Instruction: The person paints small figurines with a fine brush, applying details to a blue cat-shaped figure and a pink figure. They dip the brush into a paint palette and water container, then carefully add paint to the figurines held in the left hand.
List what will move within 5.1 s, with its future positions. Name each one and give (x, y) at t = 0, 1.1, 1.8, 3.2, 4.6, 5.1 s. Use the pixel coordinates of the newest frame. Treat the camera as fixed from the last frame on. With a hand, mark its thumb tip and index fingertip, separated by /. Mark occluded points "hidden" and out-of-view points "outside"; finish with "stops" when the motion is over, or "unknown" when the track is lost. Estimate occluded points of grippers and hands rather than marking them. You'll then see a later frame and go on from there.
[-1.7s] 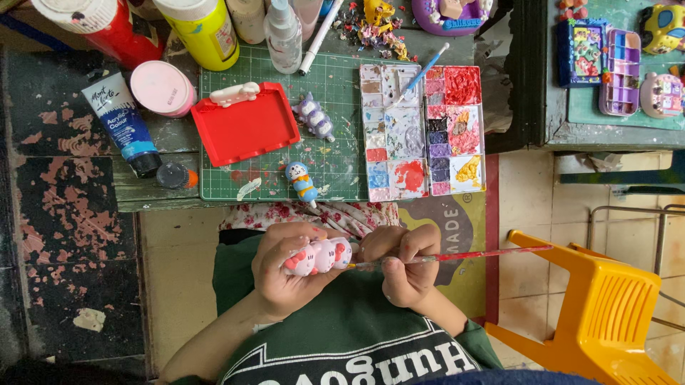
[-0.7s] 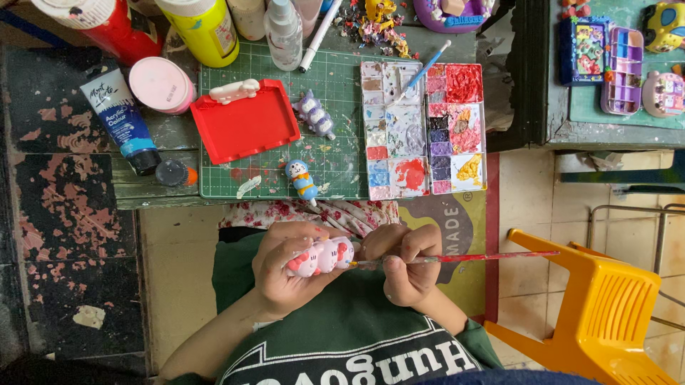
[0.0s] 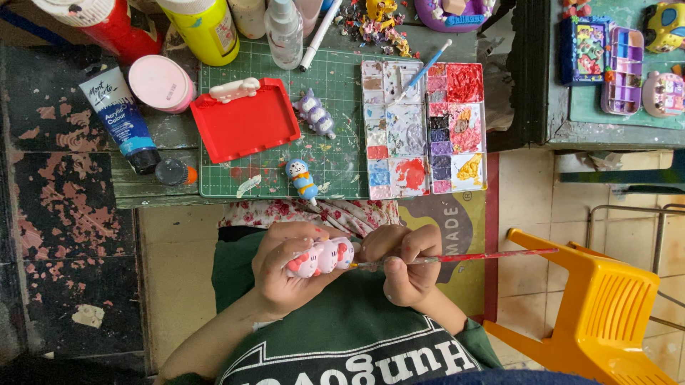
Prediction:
pink stacked cat figurine: (321, 257) (310, 217) (305, 210) (331, 247) (338, 257) (337, 257)
red-handled fine paintbrush: (456, 258) (536, 225) (513, 219) (452, 265) (466, 272) (460, 286)
left hand: (346, 262)/(311, 240) (330, 239)/(291, 178) (322, 230)/(287, 172) (350, 264)/(325, 206) (356, 277)/(341, 227) (355, 278)/(339, 226)
right hand: (391, 258)/(407, 253) (497, 191)/(504, 189) (483, 189)/(486, 184) (386, 253)/(406, 246) (396, 259)/(416, 257) (393, 268)/(415, 260)

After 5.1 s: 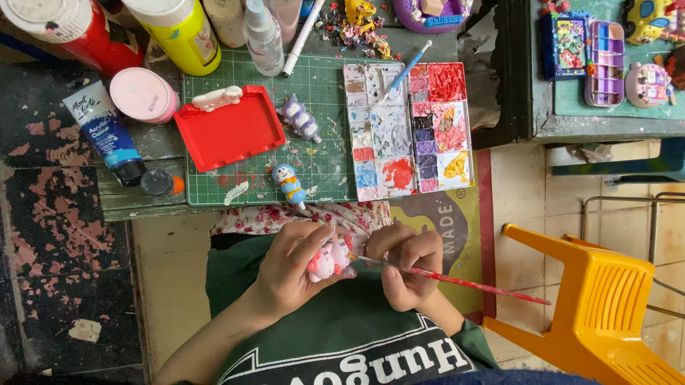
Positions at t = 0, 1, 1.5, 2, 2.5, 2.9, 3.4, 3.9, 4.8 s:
pink stacked cat figurine: (330, 258) (330, 255) (330, 254) (330, 254) (330, 254) (329, 254) (329, 255) (329, 255) (321, 238)
red-handled fine paintbrush: (451, 279) (447, 289) (450, 289) (449, 288) (449, 289) (447, 289) (447, 290) (447, 291) (512, 215)
left hand: (349, 277)/(329, 227) (350, 273)/(329, 224) (351, 272)/(330, 224) (350, 274)/(330, 224) (350, 272)/(329, 224) (350, 269)/(323, 220) (350, 273)/(322, 220) (350, 273)/(322, 222) (333, 253)/(299, 200)
right hand: (385, 265)/(406, 257) (382, 267)/(396, 262) (383, 265)/(397, 260) (382, 266)/(396, 261) (382, 266)/(394, 263) (381, 265)/(392, 262) (384, 268)/(395, 264) (383, 268)/(393, 264) (491, 198)/(487, 194)

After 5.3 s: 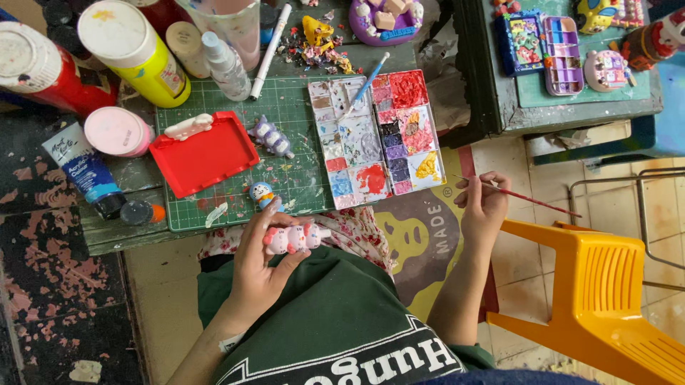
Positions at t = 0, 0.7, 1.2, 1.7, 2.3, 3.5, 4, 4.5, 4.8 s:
pink stacked cat figurine: (294, 238) (264, 241) (264, 232) (288, 247) (309, 262) (318, 268) stops
red-handled fine paintbrush: (522, 197) (493, 175) (490, 171) (437, 189) (418, 206) (413, 207) stops
left hand: (304, 253)/(276, 201) (270, 254)/(242, 221) (253, 241)/(256, 205) (273, 249)/(291, 212) (295, 259)/(317, 226) (303, 267)/(326, 232) stops
right hand: (475, 178)/(482, 179) (453, 165)/(457, 169) (450, 164)/(456, 166) (396, 195)/(397, 196) (362, 228)/(356, 228) (357, 256)/(358, 246) (354, 251)/(358, 243) (360, 248)/(361, 240) (355, 251)/(356, 243)

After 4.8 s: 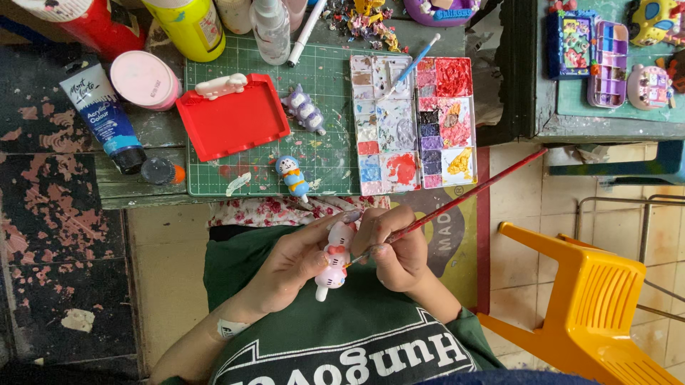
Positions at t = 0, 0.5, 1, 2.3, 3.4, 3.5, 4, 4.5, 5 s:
pink stacked cat figurine: (335, 257) (334, 258) (332, 260) (334, 271) stops
red-handled fine paintbrush: (444, 209) (444, 203) (449, 236) stops
left hand: (321, 254)/(347, 219) (320, 256)/(347, 220) (316, 255)/(343, 223) (320, 263)/(349, 233) (319, 263)/(346, 232) stops
right hand: (378, 247)/(380, 239) (391, 241)/(387, 232) (397, 237)/(404, 227) (372, 247)/(391, 237) stops

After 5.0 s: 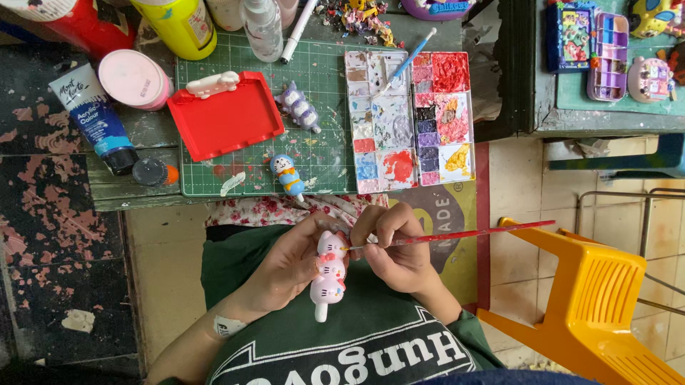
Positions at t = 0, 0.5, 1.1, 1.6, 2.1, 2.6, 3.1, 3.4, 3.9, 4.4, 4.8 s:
pink stacked cat figurine: (329, 269) (330, 267) (336, 237) (340, 242) stops
red-handled fine paintbrush: (451, 235) (452, 230) (454, 210) (444, 217) (448, 220) (448, 221) (444, 233) (445, 227) (442, 224) stops
left hand: (315, 264)/(340, 230) (316, 260)/(344, 225) (327, 250)/(333, 202) (333, 261)/(338, 216) (336, 266)/(340, 220) stops
right hand: (367, 246)/(385, 239) (382, 236)/(397, 230) (417, 216)/(422, 214) (376, 242)/(390, 232) (373, 240)/(390, 231) (372, 239)/(390, 232) (377, 244)/(391, 236) (375, 242)/(389, 234) (374, 241)/(388, 232) stops

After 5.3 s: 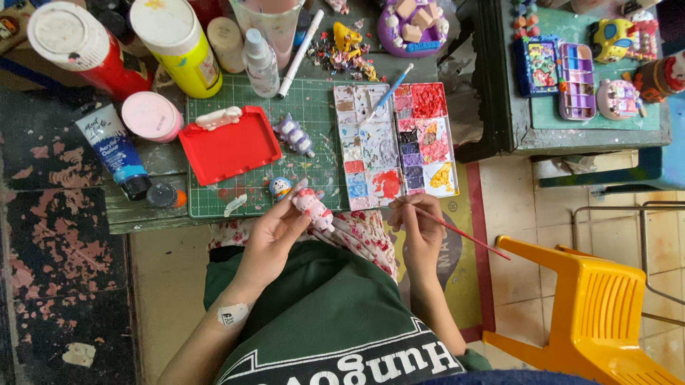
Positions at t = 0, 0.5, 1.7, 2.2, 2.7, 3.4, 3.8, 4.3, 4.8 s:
pink stacked cat figurine: (312, 210) (279, 174) (309, 180) (315, 185) stops
red-handled fine paintbrush: (452, 228) (448, 220) (452, 219) (452, 219) (451, 217) (443, 213) (447, 219) (440, 221) (434, 216)
red rectangular tray with white ornament: (230, 145) (230, 145) (230, 145) (230, 145) (230, 145) (230, 145) (230, 145) (230, 135) (208, 155)
left hand: (305, 218)/(306, 184) (276, 181)/(274, 146) (309, 180)/(312, 160) (317, 180)/(320, 163) (275, 163)/(277, 143) (253, 194)/(229, 151) (245, 182)/(208, 101) (245, 175)/(203, 107) (240, 201)/(177, 125)
right hand: (407, 205)/(409, 199) (403, 199)/(404, 194) (408, 199)/(409, 194) (408, 199)/(409, 195) (410, 202)/(410, 197) (401, 197)/(407, 194) (407, 201)/(412, 199) (404, 200)/(402, 199) (401, 192)/(392, 189)

